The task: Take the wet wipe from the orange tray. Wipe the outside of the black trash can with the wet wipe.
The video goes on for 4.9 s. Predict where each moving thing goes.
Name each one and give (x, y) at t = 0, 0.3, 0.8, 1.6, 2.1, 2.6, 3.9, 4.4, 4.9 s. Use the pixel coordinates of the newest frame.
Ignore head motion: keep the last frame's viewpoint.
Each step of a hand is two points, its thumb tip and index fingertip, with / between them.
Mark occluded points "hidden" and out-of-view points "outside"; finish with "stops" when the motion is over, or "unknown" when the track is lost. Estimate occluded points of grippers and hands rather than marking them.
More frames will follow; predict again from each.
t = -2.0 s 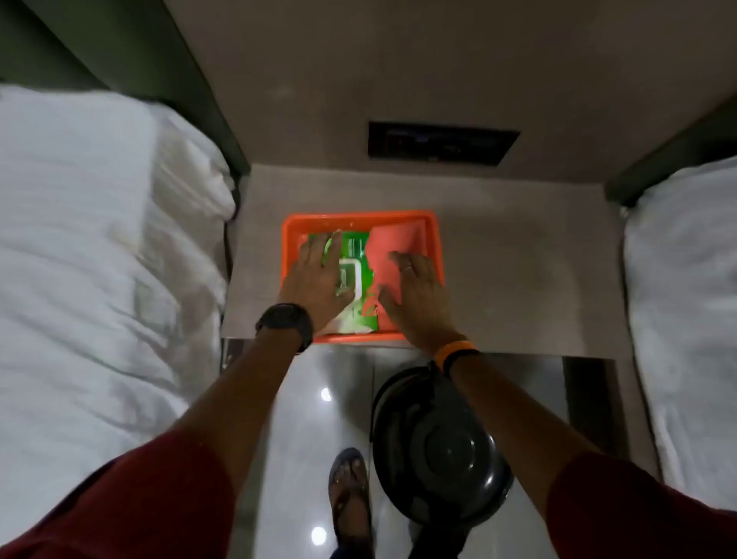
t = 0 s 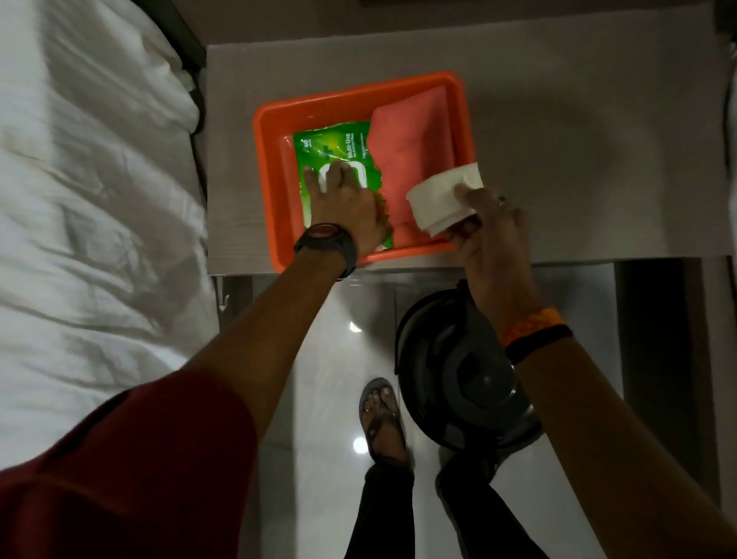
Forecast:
white wet wipe: (443, 198) (542, 289) (595, 343) (618, 341) (598, 367) (521, 336) (535, 365) (523, 392) (505, 392)
black pedal trash can with lid: (466, 371) (466, 371) (466, 371) (466, 371) (447, 372) (471, 383) (460, 368) (449, 399) (450, 389)
left hand: (375, 218)/(361, 206) (526, 290)/(528, 272) (560, 324)/(567, 325) (594, 307)/(591, 295) (532, 433)/(536, 409) (460, 444)/(466, 429) (527, 388)/(492, 392) (520, 349)/(503, 356) (515, 357)/(488, 370)
right hand: (456, 194)/(456, 190) (554, 282)/(544, 284) (609, 352)/(599, 336) (625, 340)/(627, 335) (592, 386)/(576, 388) (529, 348)/(525, 328) (533, 379)/(532, 356) (522, 409)/(518, 386) (517, 412)/(515, 384)

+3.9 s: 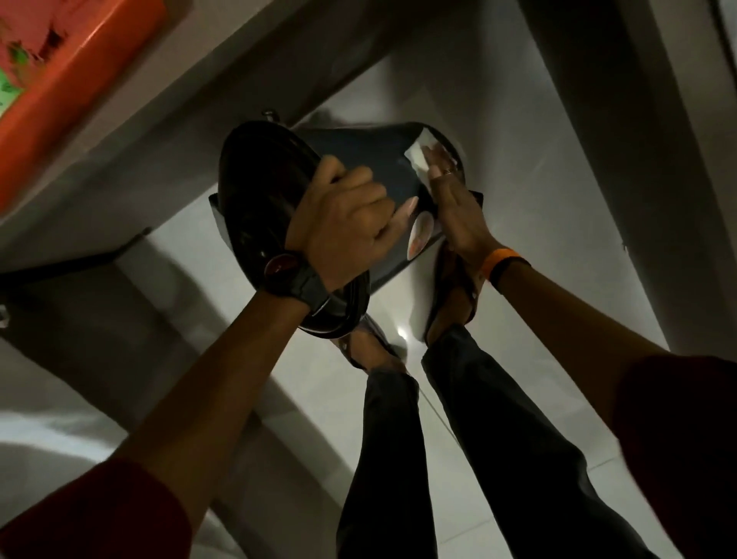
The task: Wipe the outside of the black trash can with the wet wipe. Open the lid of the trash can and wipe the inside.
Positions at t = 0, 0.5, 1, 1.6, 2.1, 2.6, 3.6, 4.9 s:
white wet wipe: (424, 157) (424, 201) (400, 214) (383, 172) (372, 183) (459, 194) (459, 253) (308, 249)
black pedal trash can with lid: (340, 219) (353, 262) (351, 251) (361, 254) (362, 250) (360, 255) (339, 258) (317, 243)
left hand: (399, 188)/(364, 223) (361, 138)/(354, 166) (371, 157)/(349, 198) (351, 144)/(330, 196) (335, 103)/(337, 166) (329, 128)/(322, 192) (448, 311)/(429, 230) outside
right hand: (426, 176)/(418, 149) (429, 221)/(418, 198) (422, 229)/(410, 196) (416, 176)/(397, 164) (402, 191)/(377, 167) (462, 213)/(458, 189) (458, 249)/(449, 250) (336, 256)/(332, 249)

